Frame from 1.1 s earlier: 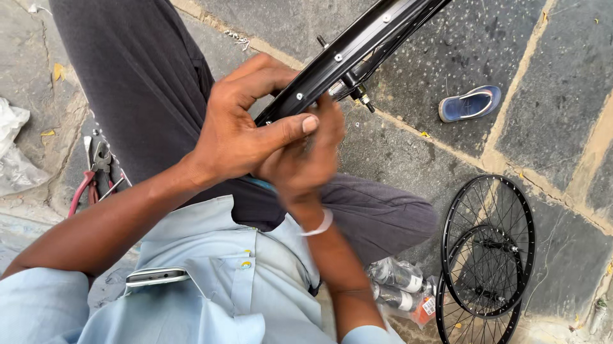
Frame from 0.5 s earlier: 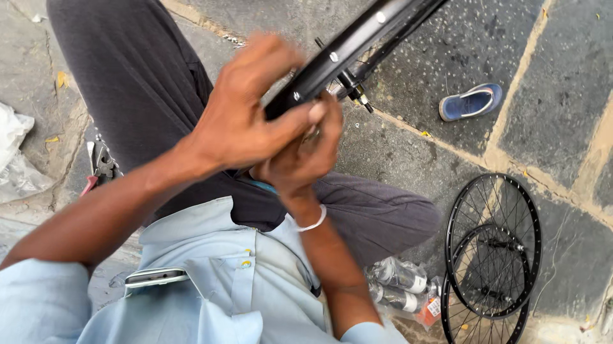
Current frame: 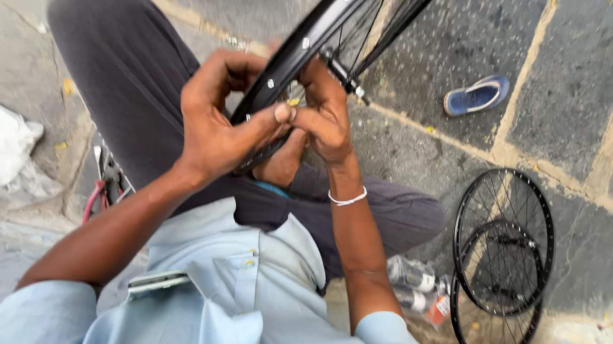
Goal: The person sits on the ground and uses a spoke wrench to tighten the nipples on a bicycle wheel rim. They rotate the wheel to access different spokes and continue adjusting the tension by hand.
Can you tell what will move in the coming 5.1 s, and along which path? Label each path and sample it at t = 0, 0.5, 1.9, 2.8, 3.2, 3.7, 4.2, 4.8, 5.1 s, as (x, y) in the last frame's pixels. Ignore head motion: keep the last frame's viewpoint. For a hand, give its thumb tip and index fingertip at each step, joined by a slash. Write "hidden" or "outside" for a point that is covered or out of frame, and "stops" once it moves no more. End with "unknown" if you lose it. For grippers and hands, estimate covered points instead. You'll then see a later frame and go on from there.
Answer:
round metal spoke wrench: (293, 94) (288, 89) (309, 110) (310, 105) (313, 106) hidden hidden hidden hidden
left hand: (284, 108)/(262, 67) (285, 101)/(264, 64) (301, 112)/(287, 68) (301, 118)/(287, 68) (303, 115)/(286, 67) (303, 110)/(272, 103) (296, 101)/(276, 96) (300, 101)/(276, 91) (292, 80)/(270, 90)
right hand: (291, 114)/(287, 66) (270, 96)/(278, 58) (283, 94)/(314, 74) (298, 105)/(309, 65) (292, 98)/(309, 75) (289, 102)/(309, 78) (281, 90)/(288, 63) (330, 69)/(310, 71) (280, 117)/(282, 90)

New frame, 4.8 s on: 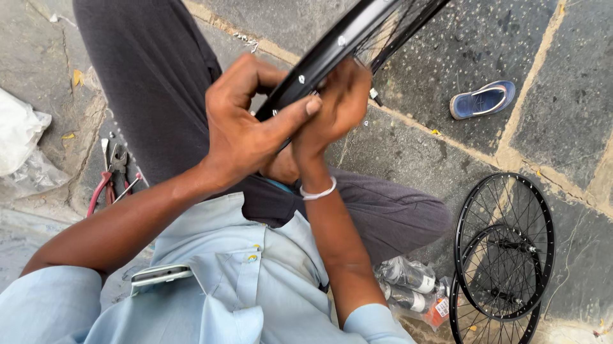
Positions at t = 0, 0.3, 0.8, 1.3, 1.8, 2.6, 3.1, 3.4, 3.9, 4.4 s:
black spoked bicycle wheel: (352, 65) (354, 65) (372, 69) (380, 71) (372, 71) (364, 71) (362, 77) (343, 71) (334, 71) (330, 73)
round metal spoke wrench: hidden hidden (315, 85) (310, 70) (306, 83) (313, 85) (333, 95) (344, 100) hidden hidden
left hand: (312, 101)/(289, 90) (305, 79)/(282, 89) (307, 97)/(289, 58) (304, 100)/(288, 55) (310, 101)/(299, 56) (309, 99)/(287, 88) (319, 120)/(302, 103) (331, 94)/(318, 61) (321, 120)/(304, 72) (325, 134)/(307, 95)
right hand: (343, 70)/(322, 71) (291, 116)/(294, 89) (327, 92)/(328, 70) (316, 72)/(325, 53) (309, 96)/(316, 76) (308, 83)/(316, 61) (316, 109)/(327, 70) (334, 115)/(352, 96) (322, 119)/(347, 89) (340, 124)/(346, 85)

